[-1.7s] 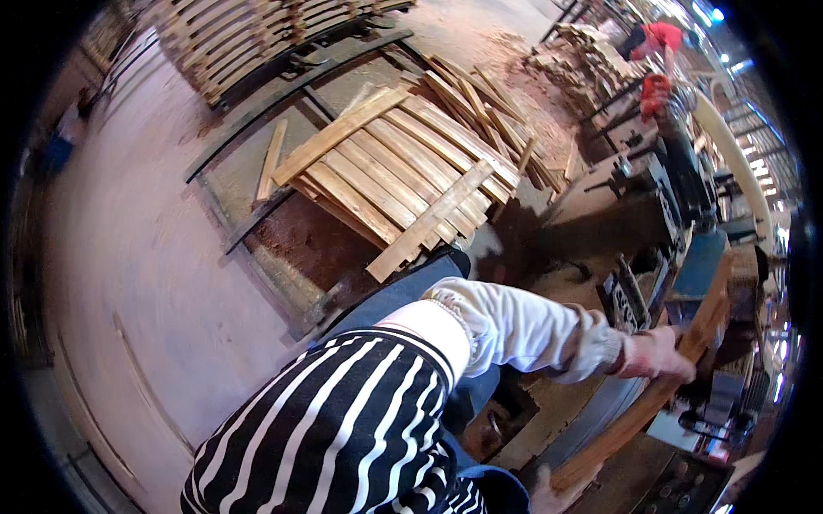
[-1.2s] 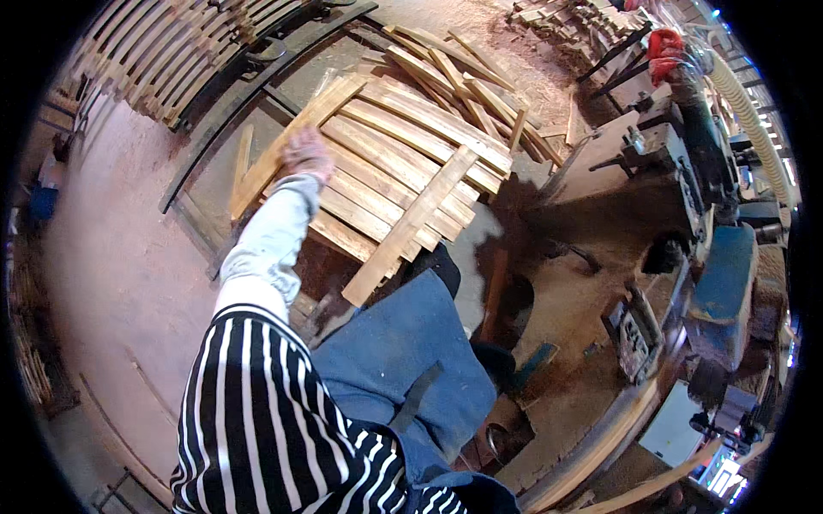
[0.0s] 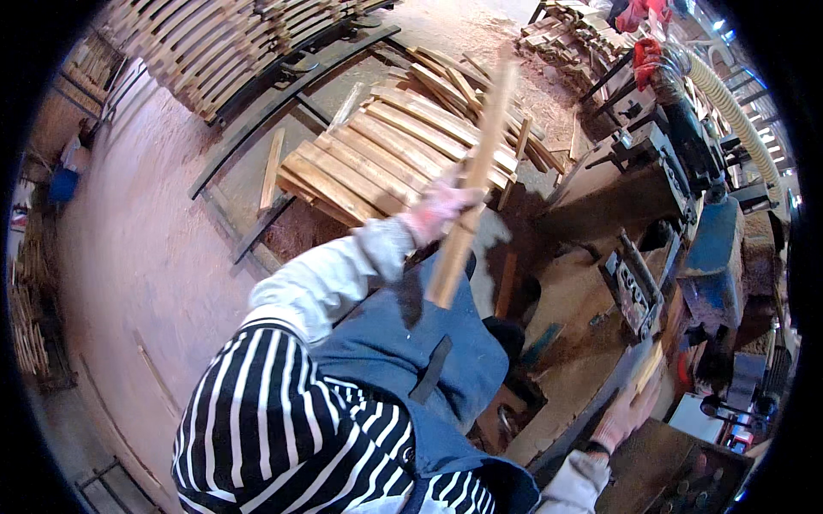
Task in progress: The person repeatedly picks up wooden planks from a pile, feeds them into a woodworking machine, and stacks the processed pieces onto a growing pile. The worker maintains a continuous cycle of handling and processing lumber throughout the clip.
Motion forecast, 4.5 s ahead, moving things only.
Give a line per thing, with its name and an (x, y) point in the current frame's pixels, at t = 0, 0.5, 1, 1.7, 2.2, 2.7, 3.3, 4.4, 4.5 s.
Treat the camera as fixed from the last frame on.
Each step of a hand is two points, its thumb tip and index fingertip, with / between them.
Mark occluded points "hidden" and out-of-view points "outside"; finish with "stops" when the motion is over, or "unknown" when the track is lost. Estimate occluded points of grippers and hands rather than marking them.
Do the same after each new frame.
pair of wooden planks: (649, 366) (675, 324) hidden hidden hidden hidden hidden hidden hidden
pair of wooden planks: (477, 180) (602, 434) (701, 369) (620, 407) (648, 374) hidden hidden hidden hidden
pair of wooden planks: (424, 212) (424, 212) (431, 206) (429, 195) (597, 250) (589, 449) (701, 341) (630, 404) (630, 404)
pair of wooden planks: (328, 190) (328, 190) (328, 190) (328, 190) (328, 190) (328, 190) (348, 207) (553, 300) (598, 326)
left hand: (479, 196)/(471, 170) (599, 360)/(603, 312) (388, 242)/(374, 216) (396, 254)/(388, 221) (549, 332)/(552, 287) (506, 265)/(504, 258) (357, 208)/(346, 219) (573, 321)/(562, 310) (585, 386)/(578, 367)
right hand: (632, 384)/(649, 374) (512, 506)/(554, 501) (615, 415)/(644, 426) (543, 485)/(570, 479) (597, 375)/(622, 356) (506, 513)/outside (642, 400)/(662, 406) (566, 402)/(612, 373) (541, 435)/(593, 409)

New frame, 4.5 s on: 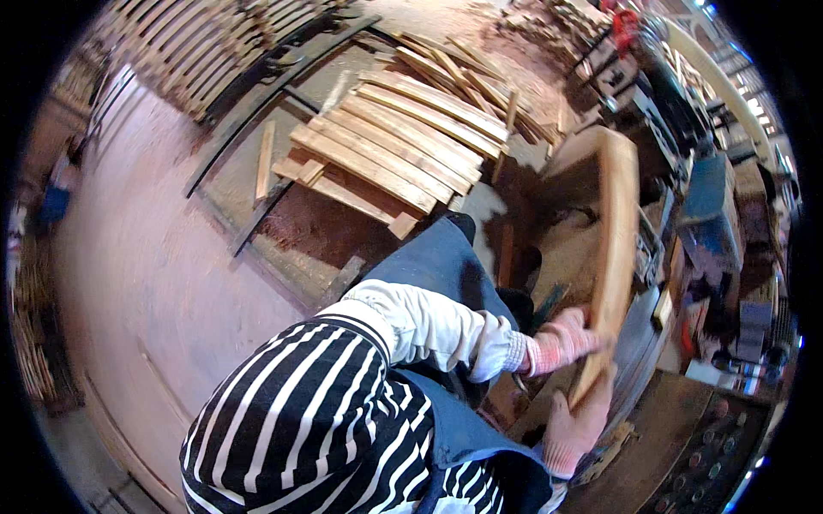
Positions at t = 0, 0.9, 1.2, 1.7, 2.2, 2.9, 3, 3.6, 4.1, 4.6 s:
pair of wooden planks: (615, 263) (710, 312) (630, 375) hidden hidden hidden hidden hidden hidden hidden
pair of wooden planks: (361, 168) (367, 173) (367, 174) (406, 165) (650, 253) hidden hidden hidden hidden hidden
pair of wooden planks: (379, 158) (379, 158) (379, 158) (379, 158) (379, 158) (379, 158) (379, 158) (385, 159) (389, 159) (535, 159)
left hand: (602, 341)/(592, 326) (374, 183)/(365, 190) (386, 170)/(377, 182) (429, 174)/(424, 180) (618, 344)/(607, 336) (521, 218)/(519, 226) (515, 217)/(512, 227) (410, 177)/(397, 190) (403, 162)/(393, 179) (564, 234)/(541, 235)
right hand: (560, 398)/(610, 367) (656, 361)/(677, 370) (567, 441)/(594, 444) (583, 293)/(611, 269) unknown

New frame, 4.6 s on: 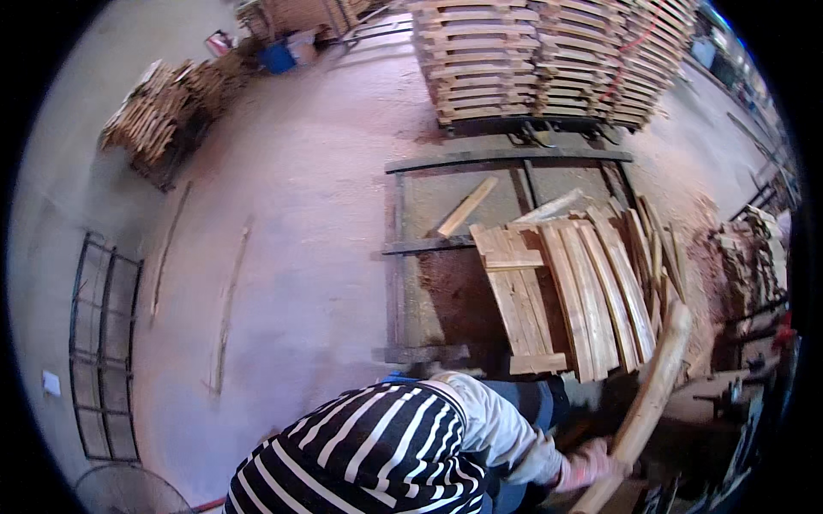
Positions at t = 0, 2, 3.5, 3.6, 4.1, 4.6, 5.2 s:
pair of wooden planks: (568, 301) (622, 416) outside outside hidden hidden hidden
pair of wooden planks: (589, 298) (589, 298) (582, 302) (580, 302) (594, 326) outside hidden
left hand: (615, 470)/(601, 455) (620, 443)/(601, 433) (580, 325)/(561, 322) (579, 318)/(560, 307) (605, 335)/(591, 334) outside (623, 324)/(643, 296)

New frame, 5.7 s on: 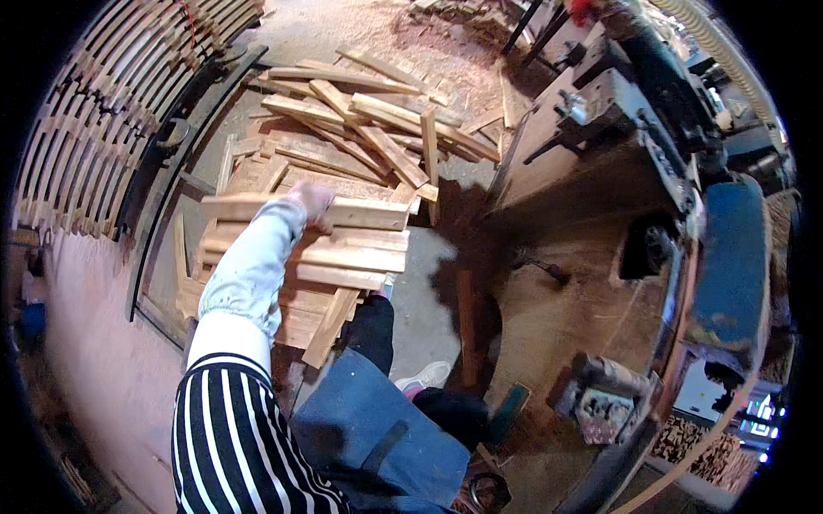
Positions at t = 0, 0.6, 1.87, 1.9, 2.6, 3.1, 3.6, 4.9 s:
pair of wooden planks: (694, 450) (635, 466) hidden hidden hidden hidden hidden hidden
pair of wooden planks: (309, 209) (337, 462) (717, 410) (716, 414) (630, 453) (632, 476) hidden hidden
pair of wooden planks: (309, 251) (309, 251) (309, 251) (309, 251) (303, 257) (620, 418) outside (633, 442)
wooden plank: (306, 272) (306, 272) (306, 272) (306, 272) (306, 272) (306, 272) (285, 271) (342, 262)
left hand: (330, 237)/(323, 211) (467, 296)/(443, 232) (335, 246)/(320, 227) (335, 244)/(321, 225) (320, 274)/(311, 253) (628, 449)/(606, 413) (364, 306)/(359, 281) (329, 321)/(310, 272)
right hand: outside (612, 467)/(635, 451) (628, 486)/(663, 475) (623, 488)/(662, 476) (606, 487)/(628, 473) outside outside (621, 459)/(639, 446)

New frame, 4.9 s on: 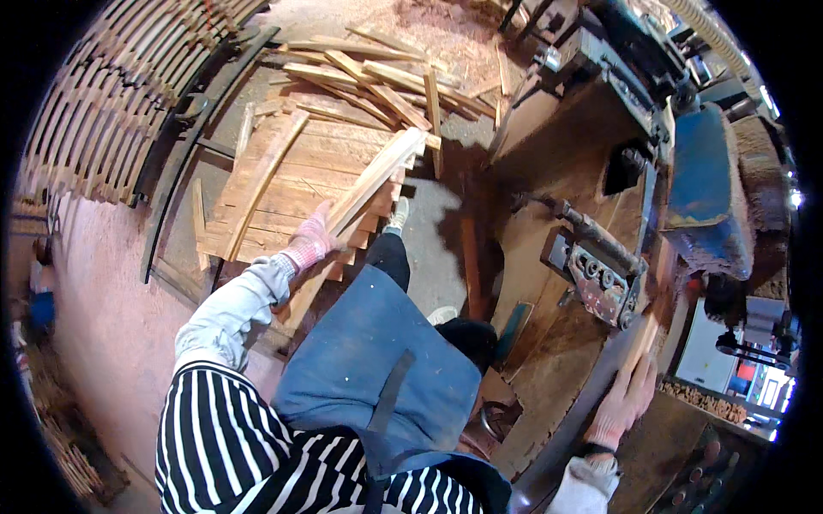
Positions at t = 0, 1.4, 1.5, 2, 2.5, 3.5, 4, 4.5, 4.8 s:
wooden plank: (360, 195) (738, 340) (710, 348) (600, 467) (706, 362) (645, 393) hidden hidden hidden
wooden plank: (345, 229) (761, 338) (739, 346) outside outside hidden hidden hidden hidden
pair of wooden planks: (266, 180) (278, 170) (272, 171) (287, 195) (320, 201) (578, 240) (586, 446) (728, 307) (630, 403)
left hand: (348, 241)/(332, 200) (247, 235)/(229, 211) (249, 241)/(232, 218) (301, 241)/(296, 219) (311, 310)/(346, 277) (550, 395)/(540, 365) (408, 240)/(389, 223) (291, 256)/(283, 267) (290, 247)/(291, 260)
right hand: (630, 369)/(645, 356) (634, 406)/(670, 413) (604, 422)/(647, 425) (508, 512)/outside (598, 404)/(642, 409) (536, 422)/(592, 390) (519, 498)/(556, 498) (645, 392)/(667, 388) (549, 472)/(581, 469)

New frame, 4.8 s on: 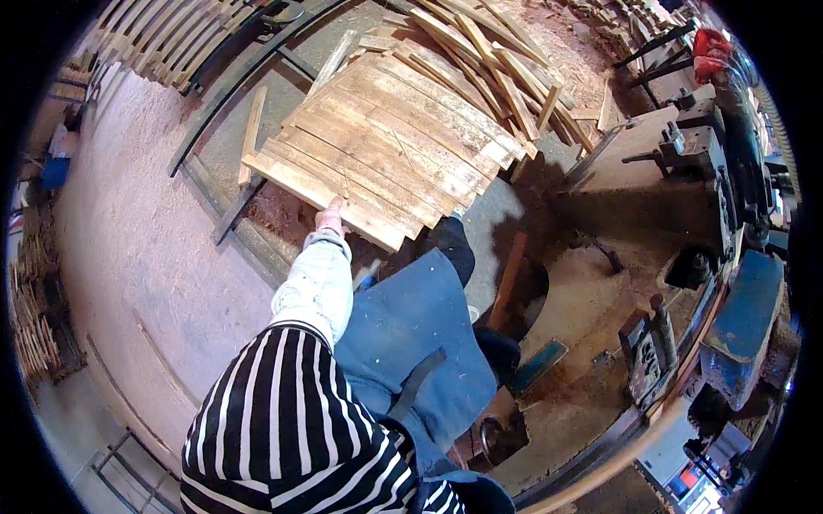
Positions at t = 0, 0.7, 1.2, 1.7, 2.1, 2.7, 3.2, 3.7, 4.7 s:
pair of wooden planks: (615, 465) (630, 445) hidden hidden hidden hidden hidden hidden hidden
pair of wooden planks: (323, 200) (515, 287) (547, 497) (686, 450) (588, 475) (639, 428) (683, 396) hidden hidden
pair of wooden planks: (342, 185) (342, 185) (342, 185) (335, 189) (344, 178) (550, 299) (575, 477) (681, 482) (631, 434)
pair of wooden planks: (360, 173) (360, 173) (360, 173) (360, 173) (360, 173) (360, 173) (360, 173) (363, 175) (445, 197)
left hand: (341, 195)/(335, 206) (548, 318)/(535, 301) (449, 209)/(452, 227) (342, 176)/(334, 191) (331, 157)/(331, 168) (576, 295)/(561, 268) (580, 468)/(607, 412) (373, 184)/(346, 184) (452, 187)/(454, 192)
right hand: (526, 501)/(553, 506) (596, 450)/(628, 438) outside (619, 484)/(632, 485) outside (618, 438)/(635, 429) outside (609, 485)/(619, 499) (608, 451)/(625, 446)

